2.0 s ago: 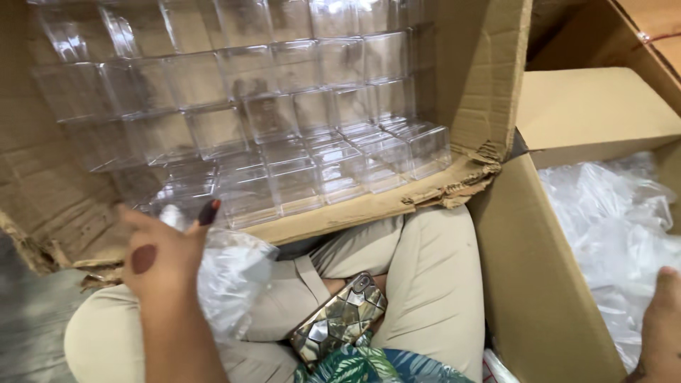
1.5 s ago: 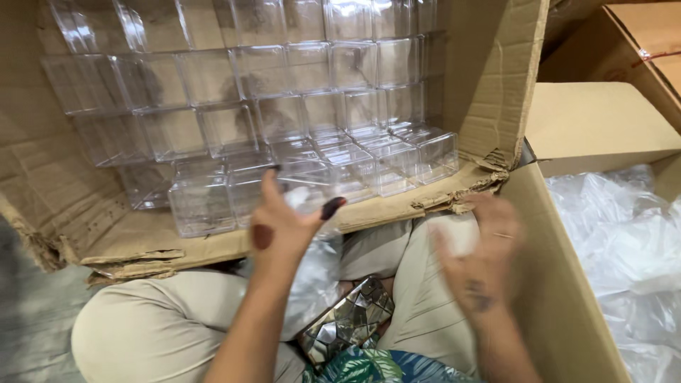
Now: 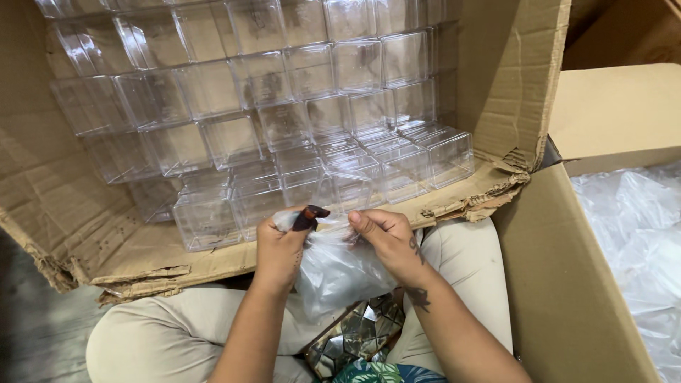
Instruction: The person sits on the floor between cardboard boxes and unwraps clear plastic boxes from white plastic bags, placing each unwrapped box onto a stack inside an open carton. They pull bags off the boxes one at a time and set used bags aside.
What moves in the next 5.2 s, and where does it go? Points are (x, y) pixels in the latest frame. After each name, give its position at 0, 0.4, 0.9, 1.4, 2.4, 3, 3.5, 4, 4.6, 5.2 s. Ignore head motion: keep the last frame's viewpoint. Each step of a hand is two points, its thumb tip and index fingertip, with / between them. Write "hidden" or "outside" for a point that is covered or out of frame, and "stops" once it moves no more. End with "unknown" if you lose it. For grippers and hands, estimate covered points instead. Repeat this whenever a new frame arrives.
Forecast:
bunch of white plastic bags: (335, 277) (337, 276) (330, 278) (324, 280) (322, 305) (319, 280) (273, 285) (313, 253) (326, 262) (331, 267)
thin plastic bag: (338, 243) (342, 239) (339, 244) (350, 269) (349, 223) (622, 209) (649, 209) hidden hidden hidden
clear plastic box: (309, 191) (309, 191) (309, 191) (309, 191) (344, 220) (628, 215) hidden hidden hidden hidden
left hand: (316, 215)/(318, 211) (315, 218)/(312, 200) (312, 215)/(313, 212) (307, 210)/(298, 210) (304, 216)/(311, 211) (289, 213)/(274, 180) (258, 214)/(211, 180) (308, 224)/(290, 184) (323, 216)/(309, 211) (327, 219)/(318, 213)
right hand: (357, 218)/(349, 229) (361, 217)/(361, 203) (357, 215)/(351, 214) (373, 203)/(380, 199) (365, 225)/(358, 211) (644, 234)/outside (614, 225)/(647, 208) (331, 217)/(332, 210) (351, 201)/(351, 197) (349, 223)/(346, 186)

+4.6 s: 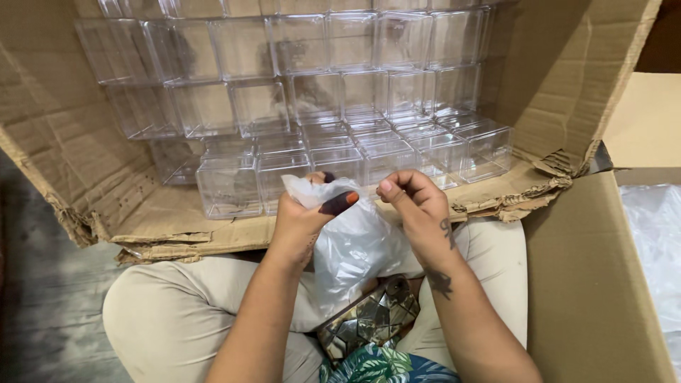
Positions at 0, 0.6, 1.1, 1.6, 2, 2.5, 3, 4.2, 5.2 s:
bunch of white plastic bags: (349, 247) (353, 253) (353, 272) (350, 308) (324, 263) (329, 264) (342, 281) (341, 324) (361, 301)
thin plastic bag: (364, 218) (384, 220) (372, 233) (377, 248) (358, 209) (387, 230) (389, 219) (417, 348) outside
clear plastic box: hidden hidden (389, 169) (389, 169) (373, 163) (362, 201) (373, 217) (393, 302) hidden
left hand: (351, 199)/(336, 193) (354, 203)/(344, 196) (342, 197)/(344, 191) (320, 210)/(332, 198) (307, 175)/(291, 167) (311, 184)/(310, 166) (326, 183)/(334, 181) (378, 228)/(378, 206) (364, 223)/(359, 170)
right hand: (382, 187)/(381, 183) (379, 210)/(380, 171) (373, 197)/(369, 195) (402, 175)/(399, 191) (362, 178)/(354, 147) (376, 182)/(379, 159) (396, 208)/(391, 196) (391, 274)/(381, 267) outside

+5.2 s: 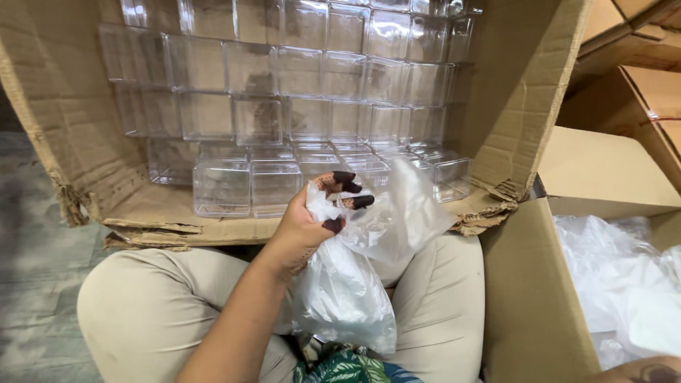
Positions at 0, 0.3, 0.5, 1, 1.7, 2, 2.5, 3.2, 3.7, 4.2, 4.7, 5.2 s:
bunch of white plastic bags: (340, 293) (329, 290) (324, 288) (318, 278) (320, 282) (316, 279) (308, 278) (291, 273) (321, 308) (307, 320) (258, 267) (269, 270)
thin plastic bag: (402, 213) (394, 203) (383, 217) (346, 264) (348, 258) (344, 271) (320, 230) (304, 209) (350, 239) (356, 267) (620, 229) (595, 259)
clear plastic box: hidden hidden hidden hidden (325, 173) (325, 173) (325, 173) (311, 191) (351, 239) (354, 263) (619, 235) hidden
left hand: (348, 223)/(345, 178) (355, 228)/(357, 205) (344, 223)/(345, 215) (336, 207)/(330, 186) (336, 215)/(335, 208) (335, 210)/(338, 216) (294, 207)/(287, 192) (275, 189)/(281, 174) (318, 215)/(332, 211) (318, 229)/(329, 226) (250, 183)/(237, 170) (266, 197)/(197, 167)

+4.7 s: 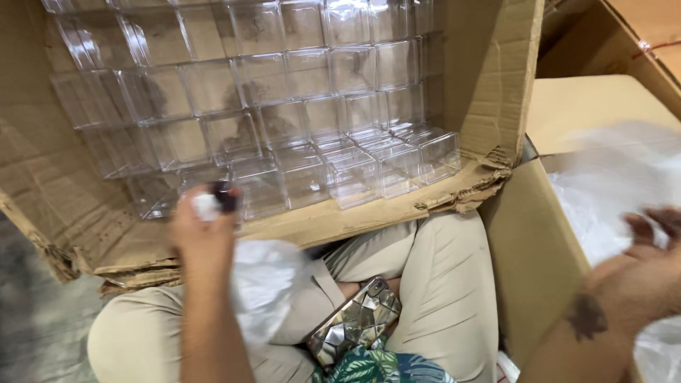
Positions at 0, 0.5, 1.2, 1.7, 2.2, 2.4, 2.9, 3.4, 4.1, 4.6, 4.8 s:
bunch of white plastic bags: (261, 282) (273, 283) (289, 286) (288, 281) (313, 289) (309, 287) (329, 300) (348, 293) (346, 288) (319, 259) (296, 245)
thin plastic bag: (623, 176) (603, 210) hidden hidden hidden hidden hidden hidden hidden hidden hidden
thin plastic bag: hidden hidden hidden hidden hidden hidden (334, 241) (347, 250) (347, 246) (322, 219) (299, 212)
clear plastic box: (397, 170) (397, 170) (396, 175) (378, 187) (368, 191) (366, 194) (362, 183) (362, 183) (362, 183) (362, 183) (342, 179)
clear plastic box: (354, 181) (354, 181) (354, 181) (354, 181) (317, 200) (315, 202) (310, 189) stops
left hand: (236, 201)/(221, 190) (255, 211)/(180, 195) (274, 213)/(220, 192) (274, 213)/(228, 185) (314, 208)/(280, 184) (308, 205)/(276, 181) (327, 232)/(318, 182) (340, 222)/(334, 209) (317, 212)/(324, 226) (291, 217)/(283, 207) (266, 199)/(252, 187)
right hand: (670, 234)/(660, 221) (456, 139)/(494, 121) (400, 181)/(423, 145) (386, 189)/(396, 160) (375, 201)/(380, 176) (372, 201)/(383, 173) (346, 235)/(344, 224) (359, 218)/(362, 190) (364, 214)/(360, 228) (354, 201)/(360, 188) (328, 197)/(316, 164)

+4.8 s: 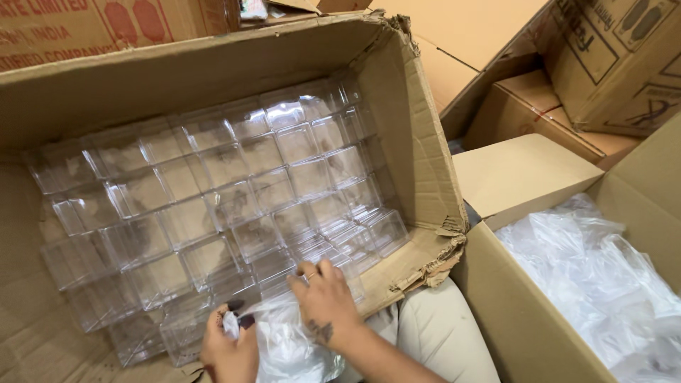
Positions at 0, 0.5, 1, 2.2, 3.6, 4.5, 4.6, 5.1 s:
bunch of white plastic bags: (287, 356) (290, 378) (328, 369) outside (336, 379) outside outside (349, 363)
thin plastic bag: (279, 324) (282, 333) (335, 337) (552, 266) hidden hidden hidden hidden
thin plastic bag: hidden hidden hidden (324, 326) (340, 301) (343, 331) (345, 325) (541, 233)
clear plastic box: (314, 282) (285, 327) (334, 337) hidden hidden hidden hidden hidden
clear plastic box: (288, 296) (288, 296) (288, 296) (288, 296) (331, 271) (343, 326) (342, 320) (547, 234)
left hand: (250, 314)/(235, 304) (238, 319)/(243, 305) (306, 321)/(311, 305) (306, 324)/(289, 292) (305, 287)/(297, 284) (300, 325)/(304, 302) (302, 320)/(305, 300) (294, 313)/(285, 284)
right hand: (307, 299)/(290, 270) (318, 311)/(302, 283) (353, 317)/(340, 299) (328, 322)/(329, 286) (363, 264)/(361, 248) (366, 304)/(354, 295) (370, 293)/(356, 292) (601, 257)/(586, 254)

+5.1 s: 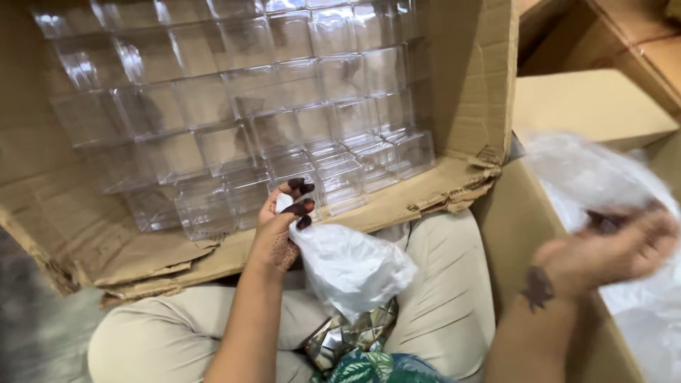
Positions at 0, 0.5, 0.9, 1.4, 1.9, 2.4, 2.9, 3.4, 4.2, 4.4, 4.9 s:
bunch of white plastic bags: (351, 266) (352, 261) (343, 256) (344, 273) (345, 276) (336, 286) (311, 261) (288, 277) (315, 309) (333, 289) (347, 257)
thin plastic bag: (591, 176) (594, 213) hidden hidden hidden hidden hidden hidden hidden hidden hidden
thin plastic bag: hidden hidden hidden (352, 237) (347, 245) (348, 236) (316, 209) (283, 212) (327, 239) (435, 199) (599, 197)
clear plastic box: (296, 191) (296, 191) (296, 191) (296, 191) (296, 191) (296, 191) (305, 186) (291, 201) (334, 239) (450, 198) hidden
left hand: (306, 214)/(300, 185) (317, 224)/(303, 166) (339, 220)/(334, 193) (343, 222)/(338, 201) (342, 223)/(338, 223) (342, 220)/(328, 215) (287, 194)/(272, 183) (258, 182)/(259, 198) (304, 218)/(308, 207) (329, 214)/(322, 197) (332, 221)/(325, 176)
right hand: (644, 211)/(628, 206) (366, 223)/(365, 193) (346, 231)/(352, 226) (368, 217)/(377, 202) (361, 220)/(358, 215) (384, 202)/(368, 223) (344, 179)/(335, 157) (316, 187)/(304, 173) (370, 230)/(361, 220) (518, 187)/(513, 191) (506, 180)/(514, 167)

